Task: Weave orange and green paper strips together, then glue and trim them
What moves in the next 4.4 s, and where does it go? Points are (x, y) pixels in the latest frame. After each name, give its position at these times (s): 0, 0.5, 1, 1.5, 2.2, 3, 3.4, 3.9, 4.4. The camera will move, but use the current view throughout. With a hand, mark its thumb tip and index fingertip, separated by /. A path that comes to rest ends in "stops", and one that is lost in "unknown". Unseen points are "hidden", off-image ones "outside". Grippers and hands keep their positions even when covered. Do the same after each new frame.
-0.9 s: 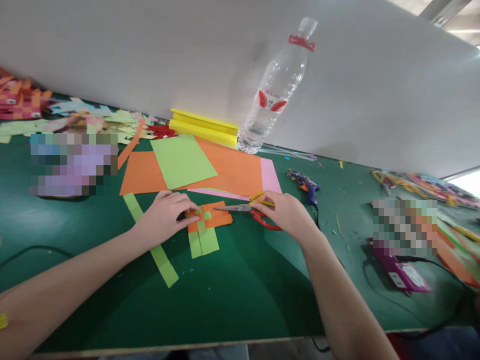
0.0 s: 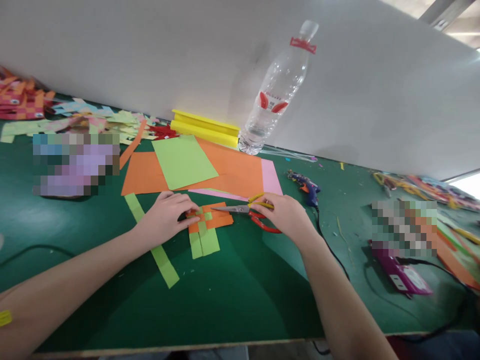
scissors with red and yellow handles: (249, 209) (255, 204) (248, 212) (252, 207) (249, 210) (262, 194) stops
right hand: (253, 205)/(258, 209) (260, 201)/(266, 204) (251, 208)/(261, 210) (255, 204)/(265, 206) (252, 206)/(261, 207) (271, 194)/(278, 196) (248, 214)/(246, 215) (228, 231)/(225, 231) (228, 230)/(225, 230)

